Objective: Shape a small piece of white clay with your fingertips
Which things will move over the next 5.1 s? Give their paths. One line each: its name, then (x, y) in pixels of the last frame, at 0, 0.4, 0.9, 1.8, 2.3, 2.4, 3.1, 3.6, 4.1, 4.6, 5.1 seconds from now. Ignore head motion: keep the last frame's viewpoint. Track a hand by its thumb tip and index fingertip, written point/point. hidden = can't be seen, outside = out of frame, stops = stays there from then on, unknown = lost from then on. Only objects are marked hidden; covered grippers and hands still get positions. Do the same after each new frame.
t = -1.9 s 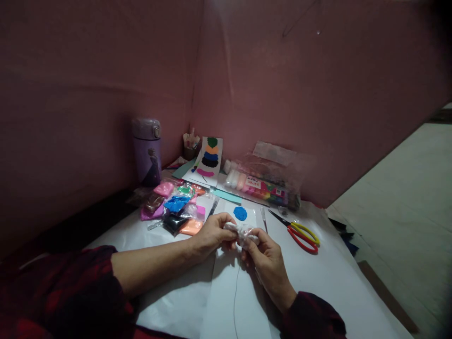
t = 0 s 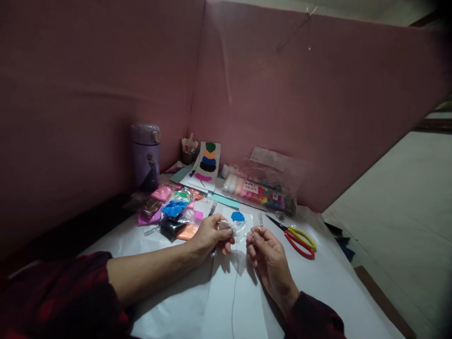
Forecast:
right hand: (254, 231)/(254, 233) (266, 224)/(254, 229) (251, 235)/(253, 226) (256, 230)/(257, 240) (259, 228)/(251, 232) (259, 228)/(251, 235) (255, 235)/(255, 230) (258, 234)/(260, 235) (258, 233)/(258, 229) (258, 229)/(252, 240) (255, 234)/(252, 239)

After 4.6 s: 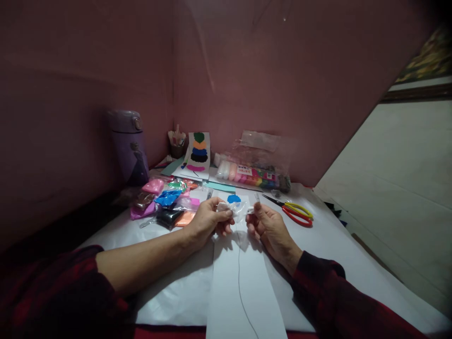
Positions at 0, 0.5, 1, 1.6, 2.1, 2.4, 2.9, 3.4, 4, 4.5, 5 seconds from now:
clear packet of white clay: (233, 210) (233, 209) (233, 210) (230, 208) (230, 207) (231, 208) (230, 212) (234, 219) (232, 219) (234, 222) (237, 224)
small piece of white clay: (250, 211) (253, 212) (250, 208) (245, 218) (247, 219) (243, 219) (244, 220) (244, 220) (247, 216) (240, 214) (242, 213)
left hand: (237, 212)/(228, 210) (237, 213)/(226, 210) (237, 213)/(227, 210) (235, 213)/(225, 207) (235, 213)/(224, 208) (236, 215)/(225, 210) (242, 211)/(234, 201) (238, 219)/(240, 214) (238, 210)/(235, 216) (239, 210)/(238, 220) (240, 211)/(238, 222)
right hand: (255, 201)/(251, 215) (253, 206)/(250, 213) (252, 206)/(250, 204) (243, 213)/(247, 217) (247, 208)/(243, 215) (241, 213)/(244, 221) (244, 218)/(245, 227) (244, 218)/(245, 227) (249, 222)/(248, 202) (247, 220)/(240, 216) (250, 219)/(244, 215)

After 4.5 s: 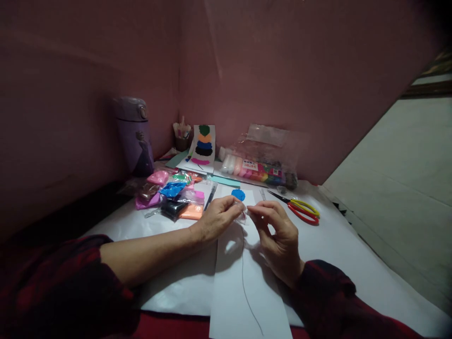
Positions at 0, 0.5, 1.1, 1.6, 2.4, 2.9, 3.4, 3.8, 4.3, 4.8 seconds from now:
clear packet of white clay: (240, 217) (242, 218) (243, 225) (241, 229) (236, 232) (235, 232) (241, 228) (232, 231) (232, 231) (229, 226)
small piece of white clay: (247, 209) (249, 208) (259, 206) (249, 209) (244, 213) (254, 209) (256, 208) (259, 207) (256, 211) (255, 209)
left hand: (246, 205)/(244, 215) (247, 205)/(243, 216) (246, 206)/(240, 218) (243, 210)/(236, 219) (244, 209)/(236, 218) (243, 207)/(236, 216) (247, 201)/(239, 213) (246, 197)/(232, 213) (244, 198)/(233, 212) (240, 192)/(229, 208)
right hand: (254, 215)/(247, 211) (256, 214)/(251, 210) (264, 209)/(264, 204) (256, 212)/(252, 213) (253, 217)/(246, 216) (261, 214)/(257, 212) (264, 212)/(259, 209) (264, 204)/(260, 204) (249, 210)/(253, 208) (257, 204)/(253, 206)

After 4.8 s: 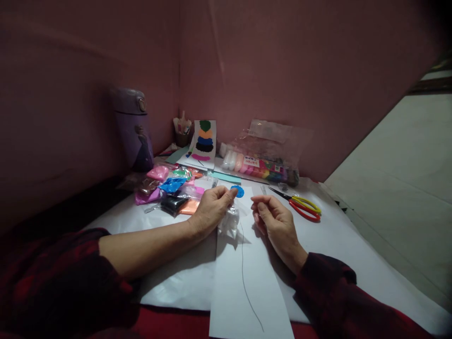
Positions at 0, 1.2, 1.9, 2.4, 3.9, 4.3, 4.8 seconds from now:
clear packet of white clay: (229, 221) (240, 204) (236, 203) (239, 204) (240, 210) (244, 212) (244, 209)
left hand: (240, 187)/(229, 204) (251, 210)/(244, 207) (246, 208)/(242, 206) (245, 213)/(243, 209) (251, 203)/(244, 206) (247, 205)/(243, 209) (249, 206)/(243, 210)
right hand: (257, 200)/(253, 201) (257, 200)/(253, 206) (260, 198)/(258, 204) (256, 206)/(252, 204) (254, 203)/(259, 208) (256, 204)/(255, 210) (248, 210)/(248, 208)

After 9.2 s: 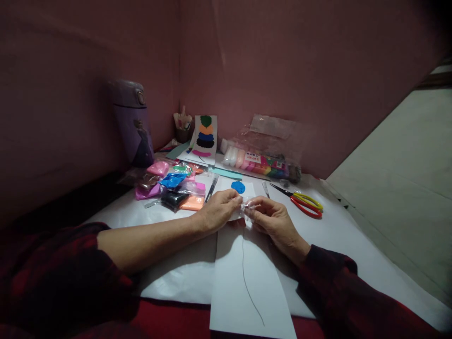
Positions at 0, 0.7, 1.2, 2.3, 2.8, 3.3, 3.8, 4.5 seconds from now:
left hand: (247, 197)/(241, 207) (248, 195)/(241, 207) (249, 203)/(244, 198) (249, 207)/(243, 194) (247, 209)/(241, 198) (251, 207)/(243, 200) (254, 208)/(243, 202) (255, 200)/(244, 202)

